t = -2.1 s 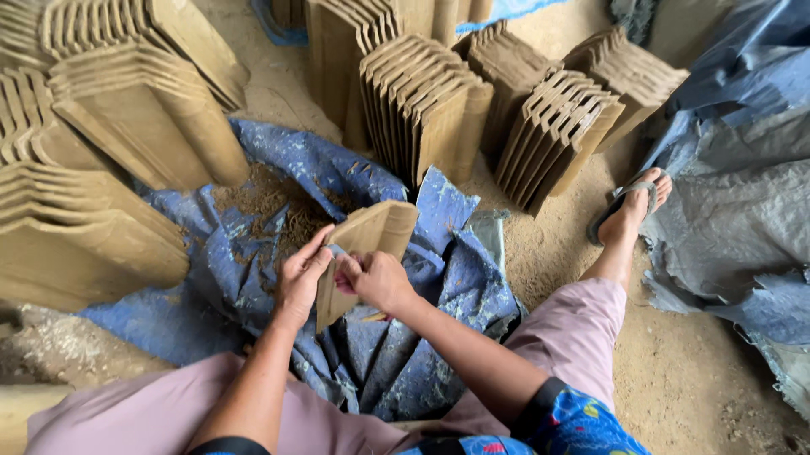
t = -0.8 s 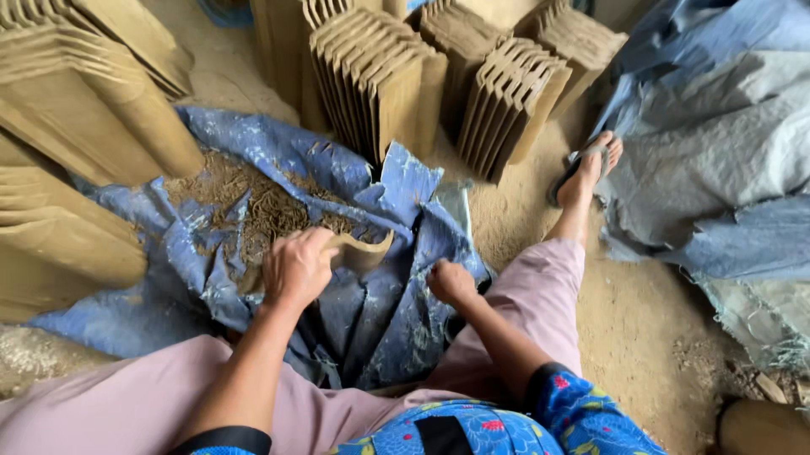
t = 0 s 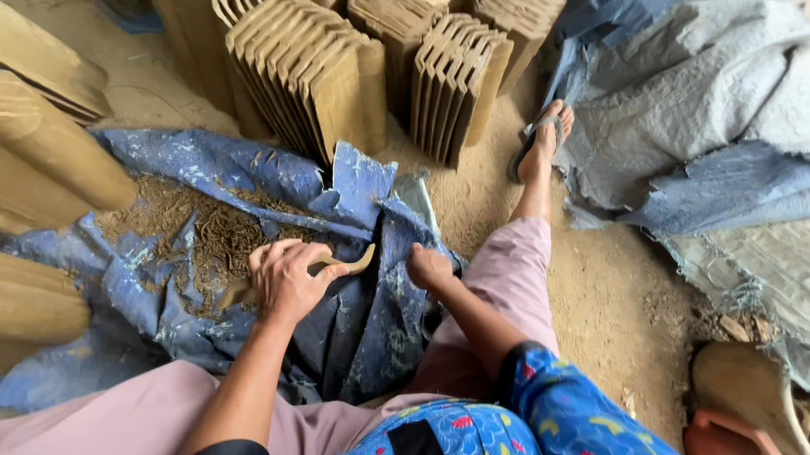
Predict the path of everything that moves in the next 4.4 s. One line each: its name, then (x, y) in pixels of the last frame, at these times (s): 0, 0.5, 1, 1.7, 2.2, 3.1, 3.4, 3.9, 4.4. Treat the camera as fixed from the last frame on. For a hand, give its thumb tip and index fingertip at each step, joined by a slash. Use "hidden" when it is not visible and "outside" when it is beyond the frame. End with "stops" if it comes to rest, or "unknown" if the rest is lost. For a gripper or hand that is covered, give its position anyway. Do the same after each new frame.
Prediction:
clay roof tile: (314, 263) (319, 251) (322, 246) (323, 247) (272, 265) (272, 265) (273, 264) (279, 281) (298, 278)
small knife with pink cloth-wrapped handle: (376, 257) (374, 270) (363, 272) (330, 263) (308, 257) hidden hidden (364, 272) (371, 281)
left hand: (351, 264)/(329, 246) (359, 251)/(335, 239) (360, 246)/(337, 235) (358, 249)/(333, 236) (274, 266)/(233, 253) (270, 273)/(231, 247) (274, 270)/(240, 243) (195, 255)/(196, 270) (277, 283)/(271, 276)
right hand: (410, 250)/(417, 254) (374, 256)/(363, 270) (357, 262)/(349, 279) (398, 258)/(395, 256) (319, 263)/(322, 258) (380, 270)/(382, 272) (332, 267)/(332, 269) (346, 265)/(363, 267) (364, 287)/(373, 284)

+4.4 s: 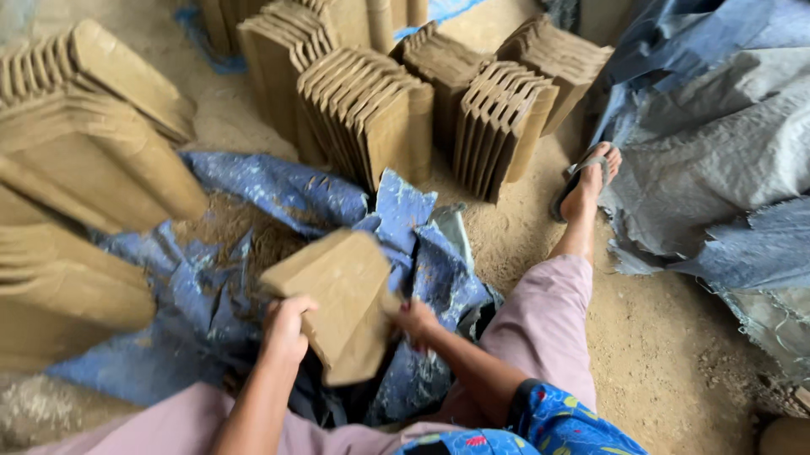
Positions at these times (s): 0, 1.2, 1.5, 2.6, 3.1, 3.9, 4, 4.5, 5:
clay roof tile: (335, 301) (370, 280) (373, 276) (331, 287) (330, 284) (344, 286) (343, 287) (352, 261) (367, 261)
small knife with pink cloth-wrapped handle: (402, 310) (429, 251) (433, 255) (406, 258) (430, 269) (346, 266) (344, 269) (396, 229) (394, 265)
left hand: (316, 304)/(312, 296) (324, 318)/(333, 305) (327, 317)/(333, 306) (296, 278)/(282, 291) (270, 275)/(265, 291) (297, 292)/(300, 297) (305, 264)/(322, 267) (343, 264)/(337, 247) (354, 263)/(351, 251)
right hand: (396, 315)/(404, 312) (442, 257)/(439, 260) (428, 254)/(431, 266) (405, 269)/(411, 267) (433, 282)/(433, 286) (362, 267)/(359, 268) (356, 273)/(357, 270) (389, 219)/(397, 230) (385, 245)/(384, 259)

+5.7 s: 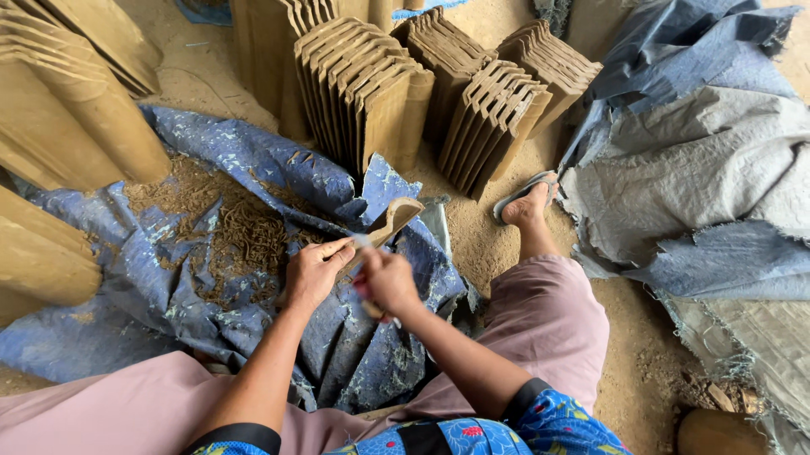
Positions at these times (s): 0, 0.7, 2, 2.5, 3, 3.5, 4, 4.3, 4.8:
clay roof tile: (367, 240) (369, 234) (343, 242) (346, 297) (338, 265) (339, 262) (340, 272) (273, 260) outside
small knife with pink cloth-wrapped handle: (364, 272) (402, 203) (412, 217) (405, 268) (412, 268) (431, 266) (437, 254) (421, 263) (418, 258)
left hand: (355, 246)/(352, 236) (350, 241)/(348, 230) (322, 255)/(304, 248) (299, 272)/(310, 286) (326, 232)/(320, 214) (339, 276)/(349, 257) (328, 274)/(333, 267) (258, 262)/(263, 246) outside
right hand: (363, 250)/(356, 265) (408, 218)/(409, 218) (390, 218)/(409, 227) (399, 284)/(401, 279) (396, 271)/(400, 275) (418, 277)/(417, 279) (438, 259)/(442, 258) (425, 270)/(430, 265) (417, 267)/(420, 262)

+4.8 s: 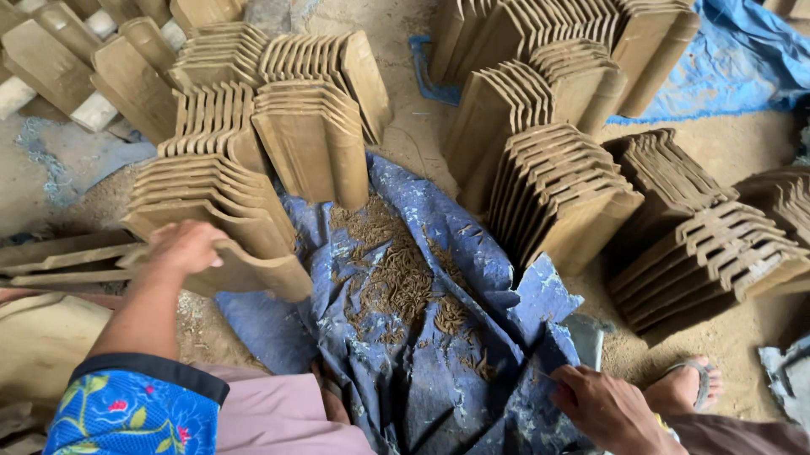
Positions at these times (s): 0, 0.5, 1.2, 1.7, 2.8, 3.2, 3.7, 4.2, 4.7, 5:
clay roof tile: (228, 263) (221, 233) hidden hidden hidden hidden hidden hidden hidden hidden
small knife with pink cloth-wrapped handle: (557, 382) (569, 376) (585, 369) (612, 360) (631, 383) (626, 372) (647, 361) (635, 380) outside outside
left hand: (220, 263)/(232, 238) (199, 204)/(199, 203) (442, 214)/(434, 212) (593, 362)/(597, 335) (603, 413)/(633, 380) (591, 384)/(603, 373) (583, 380)/(598, 369) (596, 405)/(615, 392) (629, 324)/(641, 320) outside
right hand: (553, 391)/(558, 386) (554, 384)/(563, 386) (586, 389)/(582, 383) (612, 377)/(603, 374) (629, 403)/(635, 388) (630, 384)/(631, 371) (638, 367)/(651, 350) (646, 380)/(636, 356) (804, 311)/(805, 318) outside

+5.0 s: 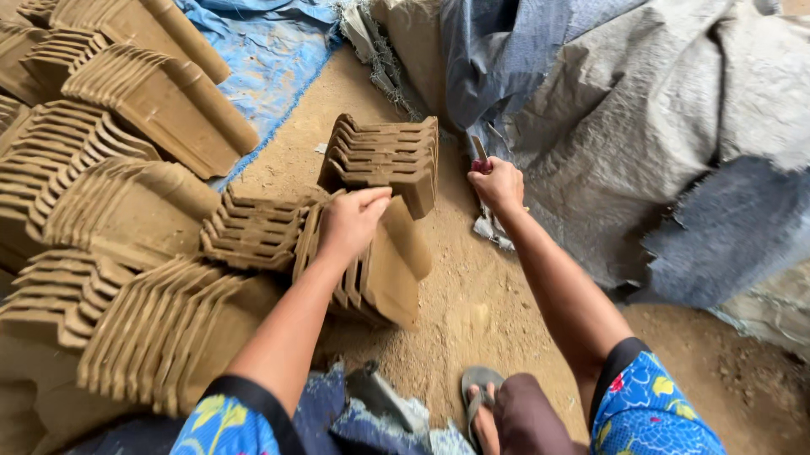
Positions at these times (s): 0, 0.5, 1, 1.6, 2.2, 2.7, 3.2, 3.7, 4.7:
clay roof tile: (387, 126) (387, 126) (418, 127) (480, 104) (627, 282) outside outside outside outside
small knife with pink cloth-wrapped handle: (481, 162) (445, 124) (454, 126) (507, 94) (620, 208) outside outside outside outside
left hand: (387, 207)/(392, 192) (416, 142)/(403, 130) (410, 136)/(408, 129) (444, 92)/(454, 96) (497, 141)/(517, 157) outside outside outside outside
right hand: (468, 172)/(475, 175) (436, 127)/(437, 131) (443, 132)/(450, 131) (495, 106)/(498, 94) (574, 227)/(656, 254) outside outside outside outside

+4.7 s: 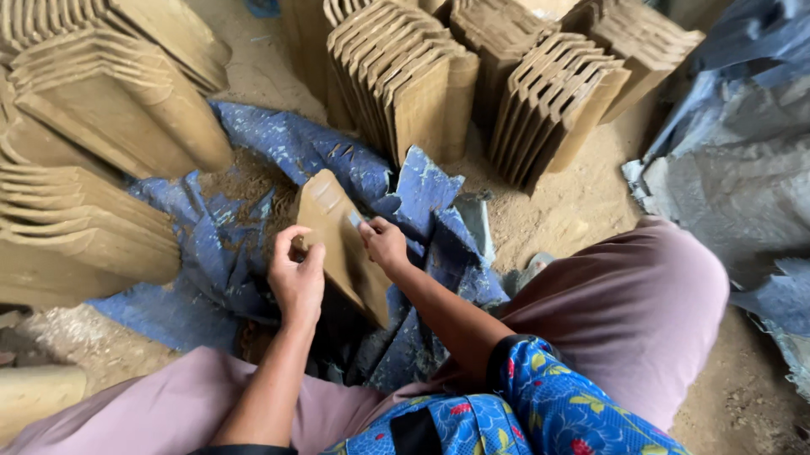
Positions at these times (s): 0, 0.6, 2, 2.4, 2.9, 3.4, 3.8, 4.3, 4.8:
clay roof tile: (342, 246) (344, 247) (334, 247) (335, 241) (362, 230) (360, 246) (373, 243) (340, 252) (344, 242)
small knife with pink cloth-wrapped handle: (362, 227) (362, 229) (379, 242) (402, 245) (340, 236) (394, 193) (380, 201) (363, 211) (327, 270)
left hand: (319, 248)/(306, 234) (329, 259)/(319, 246) (302, 255)/(293, 237) (298, 245)/(277, 216) (339, 254)/(328, 207) (338, 269)/(338, 233) (353, 269)/(345, 236) (316, 253)/(313, 223) (305, 250)/(304, 224)
right hand: (361, 230)/(360, 232) (360, 235)/(363, 240) (374, 234)/(376, 245) (395, 218)/(399, 234) (360, 250)/(360, 243) (414, 211)/(410, 207) (443, 196)/(449, 202) (366, 198)/(354, 218) (316, 251)/(322, 275)

